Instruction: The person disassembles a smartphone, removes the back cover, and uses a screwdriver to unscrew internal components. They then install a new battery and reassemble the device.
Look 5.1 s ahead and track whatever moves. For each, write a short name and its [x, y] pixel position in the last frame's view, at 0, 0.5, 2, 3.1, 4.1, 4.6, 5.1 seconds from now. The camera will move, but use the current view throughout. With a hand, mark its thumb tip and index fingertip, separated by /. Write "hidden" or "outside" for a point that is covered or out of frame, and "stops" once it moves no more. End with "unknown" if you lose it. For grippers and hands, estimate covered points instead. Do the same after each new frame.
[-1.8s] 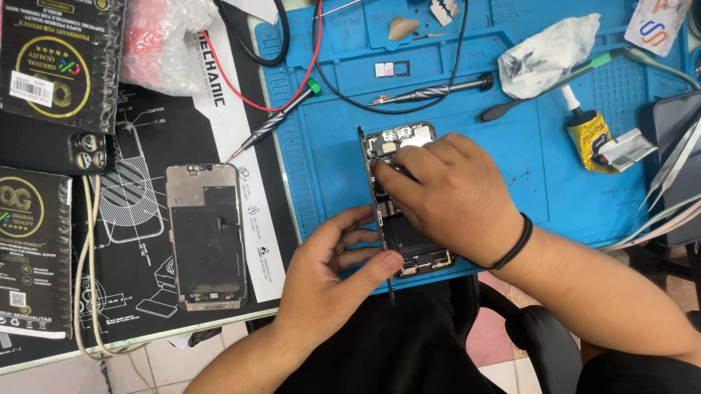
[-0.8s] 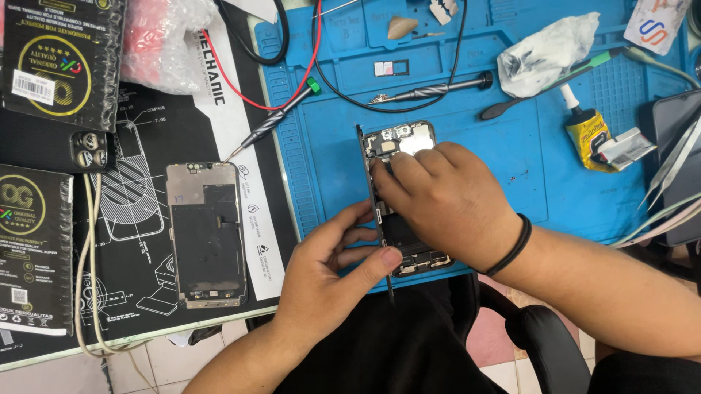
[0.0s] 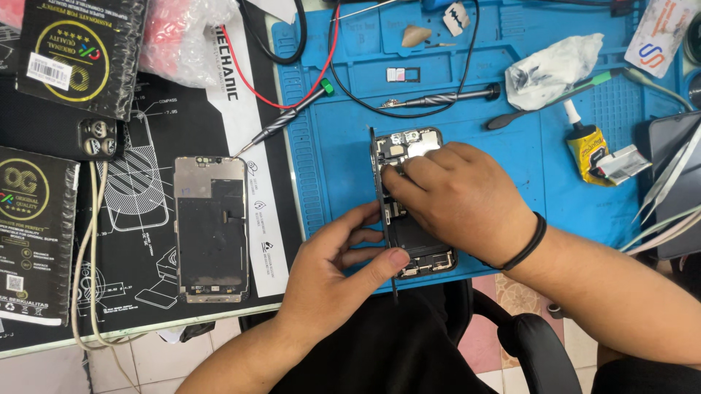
black smartphone with new screen: [413, 206] [409, 205] [406, 202] hidden hidden [387, 167] [390, 150]
left hand: [402, 257]/[384, 205] [399, 255]/[379, 203] [388, 245]/[371, 205] unknown
right hand: [403, 195]/[388, 175] [406, 194]/[384, 172] [449, 250]/[451, 224] [454, 181]/[450, 177] outside [629, 353]/[626, 341] [357, 202]/[421, 127]

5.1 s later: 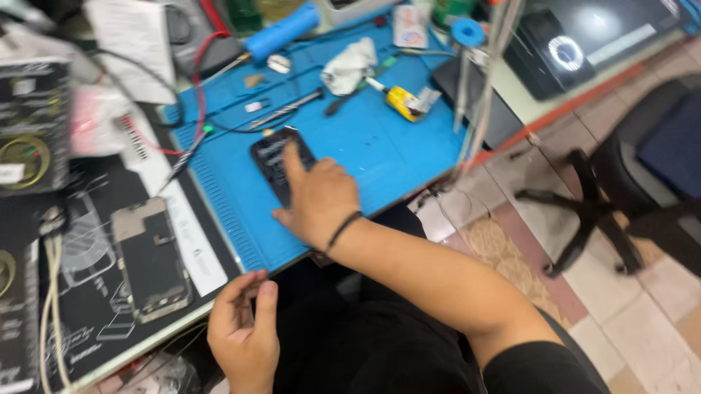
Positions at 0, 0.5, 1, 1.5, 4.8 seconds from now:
black smartphone with new screen: [287, 170] [277, 172] [296, 249] [380, 269] [535, 217]
black office chair with navy cushion: [657, 170] [657, 170] [657, 170] [657, 170] outside
left hand: [268, 289]/[252, 273] [239, 261]/[222, 253] [271, 248]/[309, 215] [362, 245]/[385, 225] [536, 216]/[582, 203]
right hand: [276, 217]/[297, 142] [267, 212]/[293, 145] [310, 277]/[331, 208] [407, 324]/[440, 254] outside

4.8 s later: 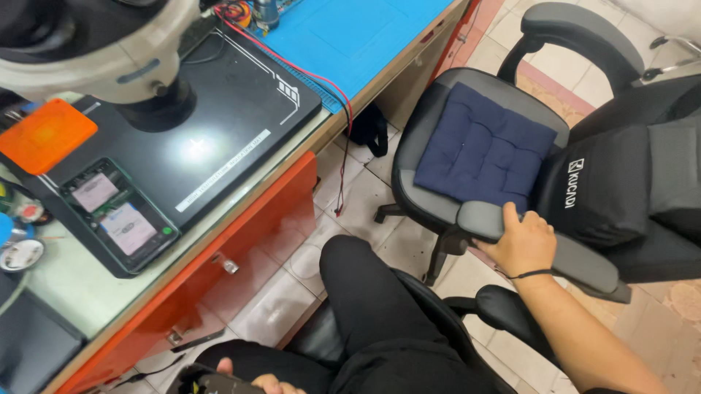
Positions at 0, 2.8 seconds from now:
black smartphone with new screen: [217, 384] [436, 237]
black office chair with navy cushion: [531, 170] [615, 91]
left hand: [224, 376]/[255, 355] [418, 236]/[412, 205]
right hand: [472, 243]/[505, 210] [617, 102]/[640, 111]

